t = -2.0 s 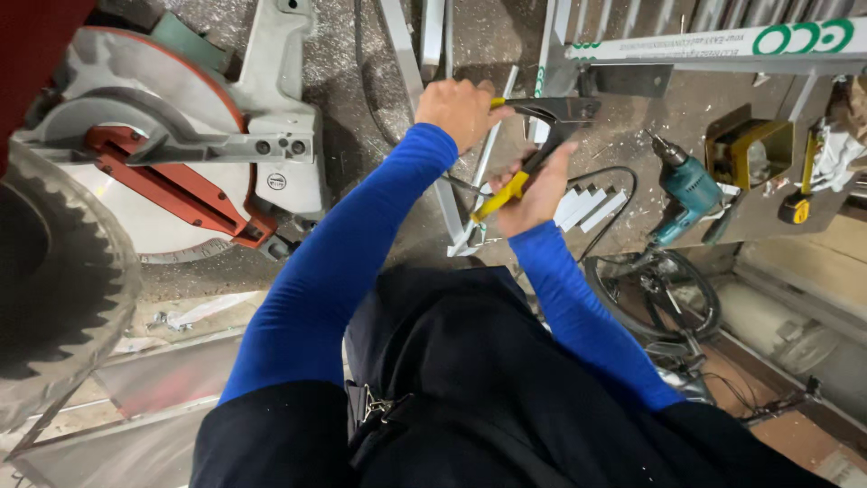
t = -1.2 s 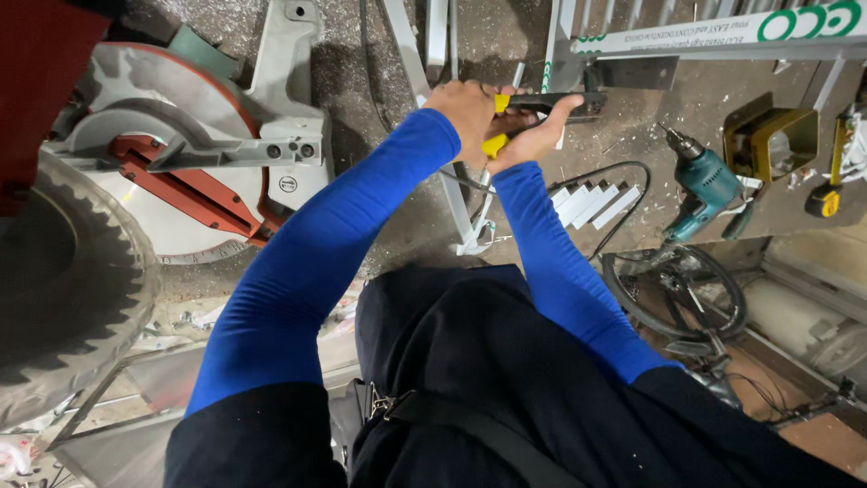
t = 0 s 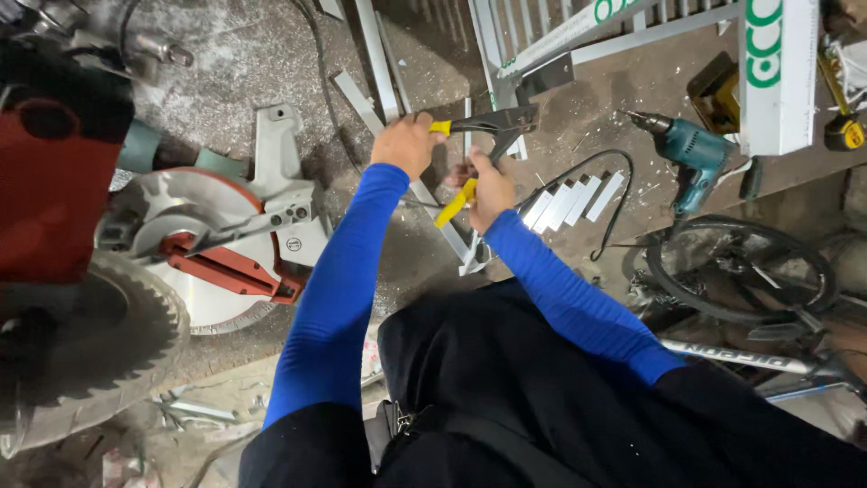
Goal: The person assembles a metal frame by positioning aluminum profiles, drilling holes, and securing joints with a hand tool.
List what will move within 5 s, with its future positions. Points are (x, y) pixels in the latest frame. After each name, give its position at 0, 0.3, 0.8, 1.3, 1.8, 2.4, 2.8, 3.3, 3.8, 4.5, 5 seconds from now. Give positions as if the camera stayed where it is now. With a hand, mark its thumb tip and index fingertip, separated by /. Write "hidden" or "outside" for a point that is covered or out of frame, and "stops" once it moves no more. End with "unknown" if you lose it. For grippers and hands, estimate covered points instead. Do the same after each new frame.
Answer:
yellow-handled hand riveter: (488, 138) (472, 128) (489, 154) (579, 130) (590, 131) (593, 120) stops
aluminum rack frame: (637, 27) (637, 27) (637, 27) (637, 27) outside outside outside outside outside outside outside
metal try square: (542, 81) (542, 81) (542, 81) (542, 81) (542, 81) (542, 81) (559, 73) (546, 66) (560, 88) (517, 89) (520, 93)
left hand: (445, 133)/(425, 127) (446, 134)/(434, 127) (448, 168)/(437, 157) (485, 134)/(478, 128) (513, 70)/(485, 82) (521, 44)/(490, 39) (503, 56)/(478, 62) (498, 73)/(484, 63) (513, 71)/(487, 67) (511, 82)/(499, 71) (516, 88)/(503, 78)
right hand: (478, 148)/(468, 160) (507, 111)/(461, 123) (504, 127)/(491, 147) (585, 138)/(603, 140) (619, 161)/(627, 148) (631, 161)/(632, 151) (542, 129)/(547, 113) (528, 104)/(531, 90) (544, 142)/(545, 139) (518, 112)/(527, 109) (527, 118)/(533, 115)

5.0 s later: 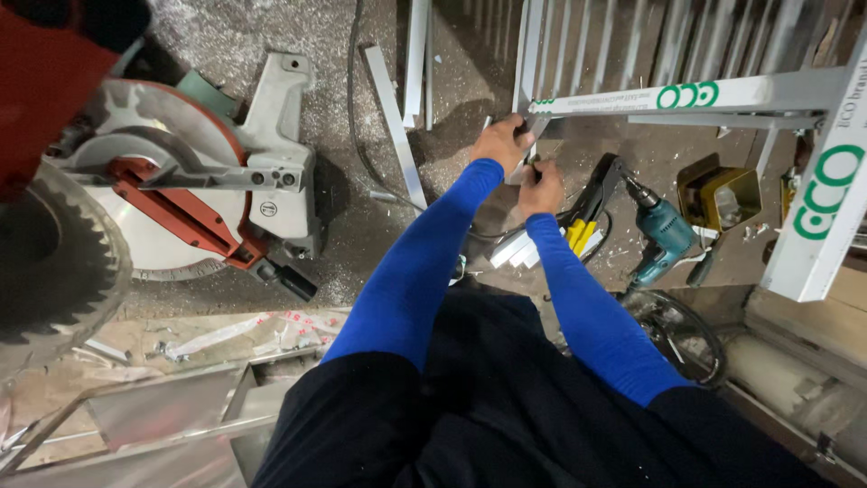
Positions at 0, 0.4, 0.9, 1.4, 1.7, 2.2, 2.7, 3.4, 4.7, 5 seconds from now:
aluminum rack frame: (691, 81) (691, 86) (661, 76) (662, 73) (656, 74) (656, 82) (655, 88) (651, 89) (661, 105) (661, 105)
metal try square: (532, 142) (540, 142) (541, 137) (541, 134) (543, 132) (549, 136) (548, 137) (547, 138) (558, 181) (563, 119)
left hand: (530, 137)/(519, 122) (533, 141)/(523, 126) (533, 144)/(525, 122) (532, 144)/(525, 122) (533, 142)/(522, 119) (537, 146)/(532, 106) (537, 152)/(528, 110) (531, 152)/(528, 105) (473, 260)/(474, 250) (474, 219)/(468, 218)
right hand: (530, 168)/(537, 167) (529, 164)/(533, 152) (530, 161)/(531, 147) (529, 161)/(531, 151) (533, 163)/(536, 146) (531, 162)/(533, 149) (534, 163)/(538, 159) (533, 165)/(541, 162) (544, 213)/(545, 195) (612, 247)/(615, 241)

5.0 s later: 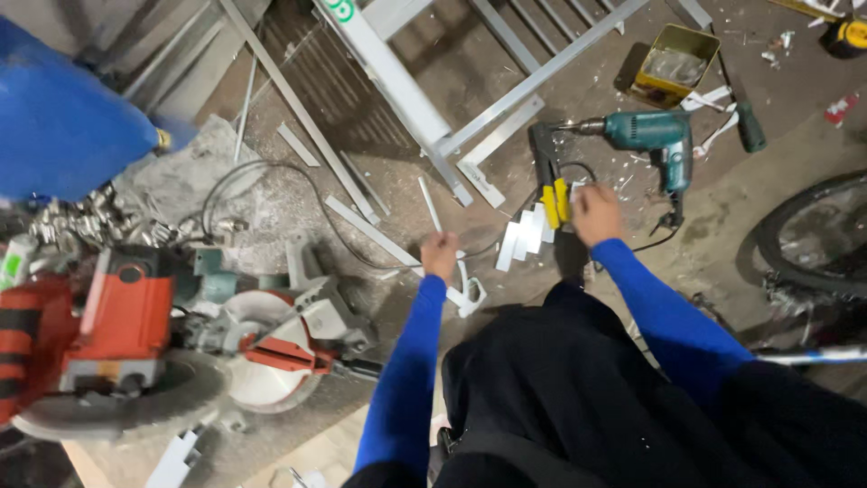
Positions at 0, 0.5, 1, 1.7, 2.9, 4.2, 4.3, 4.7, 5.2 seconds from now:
aluminum rack frame: (481, 61) outside outside (495, 4) (472, 39) (481, 47) (480, 50) (489, 45) (486, 25)
teal electric drill: (653, 136) (630, 145) (631, 149) (698, 165) (473, 156) (463, 164) (462, 159) (458, 151) (452, 153)
left hand: (452, 235)/(451, 237) (434, 127)/(411, 139) (419, 107)/(409, 116) (418, 110)/(395, 108) (423, 138)/(405, 106) (422, 140)/(408, 110) (421, 139)/(406, 108) (420, 135)/(413, 111) (422, 135)/(414, 106)
right hand: (576, 197)/(580, 192) (650, 186)/(671, 173) (643, 167)/(664, 157) (709, 204)/(685, 197) (468, 188)/(479, 193) (463, 189)/(478, 180) (461, 185)/(477, 175) (455, 173)/(473, 165) (440, 176)/(458, 160)

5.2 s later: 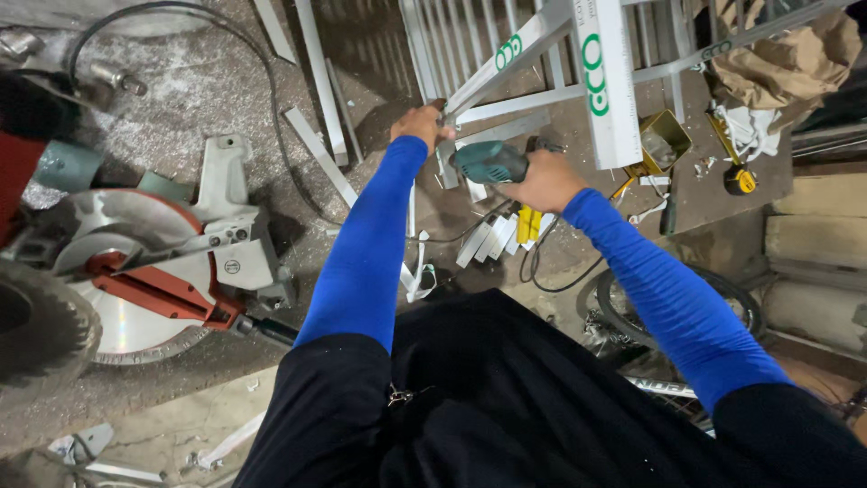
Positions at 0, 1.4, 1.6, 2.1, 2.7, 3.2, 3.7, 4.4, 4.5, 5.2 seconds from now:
aluminum rack frame: (583, 54) (522, 106) (524, 103) (524, 102) (523, 103) (533, 91) (513, 94) (481, 110) (483, 111) (489, 109)
teal electric drill: (490, 163) (493, 165) (493, 166) (490, 171) (485, 172) (532, 171) (530, 212) (507, 216) (508, 215) (499, 213)
left hand: (448, 133)/(444, 100) (451, 138)/(437, 106) (450, 139)/(436, 114) (451, 140)/(431, 127) (452, 141)/(430, 126) (441, 143)/(427, 126) (454, 162)/(430, 122) (442, 166)/(423, 128) stops
right hand: (500, 190)/(515, 176) (511, 192)/(531, 182) (511, 193)/(531, 180) (508, 196)/(524, 178) (508, 197)/(524, 182) (559, 212)/(571, 206) (528, 252)/(528, 245) (505, 250)/(509, 242) (505, 249)/(509, 242) (487, 252)/(488, 234)

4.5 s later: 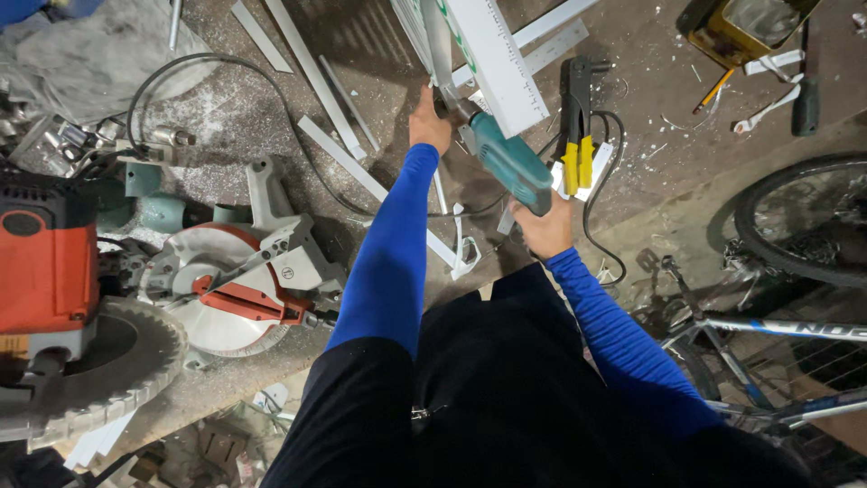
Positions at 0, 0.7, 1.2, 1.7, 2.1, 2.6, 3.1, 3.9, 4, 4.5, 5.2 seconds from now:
aluminum rack frame: (485, 41) (493, 35) (492, 25) (504, 18) (507, 6) outside outside outside outside outside (715, 35)
teal electric drill: (512, 163) (507, 161) (499, 174) (492, 175) (491, 173) (493, 170) (490, 167) (487, 156) (485, 154) (600, 178) (716, 87)
left hand: (457, 116)/(427, 80) (457, 117)/(430, 76) (459, 115)/(427, 62) (460, 112)/(434, 78) (460, 112)/(434, 86) (464, 108)/(438, 81) (470, 106)/(441, 66) (469, 108)/(437, 65) (469, 111)/(435, 69) (473, 107)/(436, 71) (568, 204)/(552, 182)
right hand: (514, 202)/(520, 193) (500, 208)/(500, 186) (490, 211)/(486, 203) (478, 214)/(476, 205) (477, 211)/(475, 203) (481, 207)/(479, 199) (481, 203)/(480, 196) (479, 194)/(475, 184) (482, 200)/(475, 186) (594, 212)/(585, 194) (701, 98)/(688, 101)

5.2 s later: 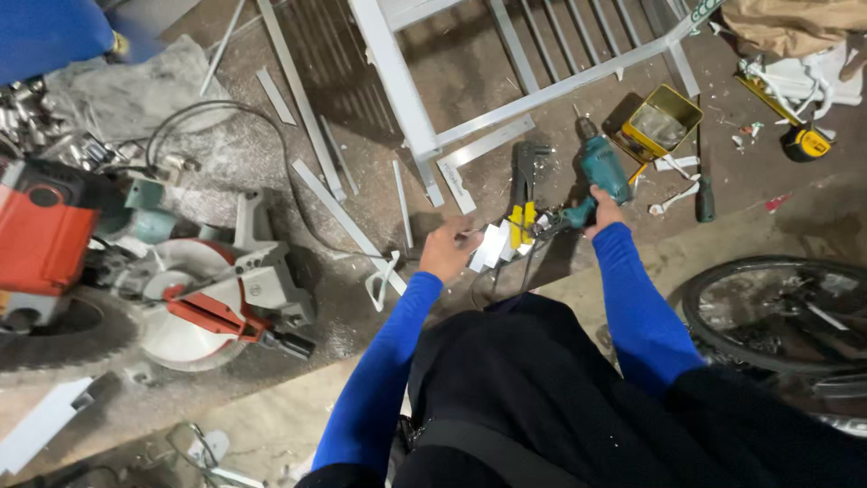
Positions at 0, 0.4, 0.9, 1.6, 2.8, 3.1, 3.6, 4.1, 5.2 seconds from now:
teal electric drill: (601, 171) (568, 193) stops
left hand: (480, 238)/(470, 221) (524, 281)/(517, 221) outside/(559, 355) outside/(515, 467) (436, 272)/(427, 261) (445, 272)/(436, 266) (484, 271)/(476, 266) (480, 263)/(474, 259) (484, 263)/(477, 257)
right hand: (593, 179)/(588, 183) (671, 161)/(664, 172) (816, 220)/(798, 186) (861, 302)/(851, 277) (544, 229)/(555, 221) (617, 170)/(621, 160) (597, 136)/(599, 133) (606, 151)/(612, 119) (609, 130)/(611, 130)

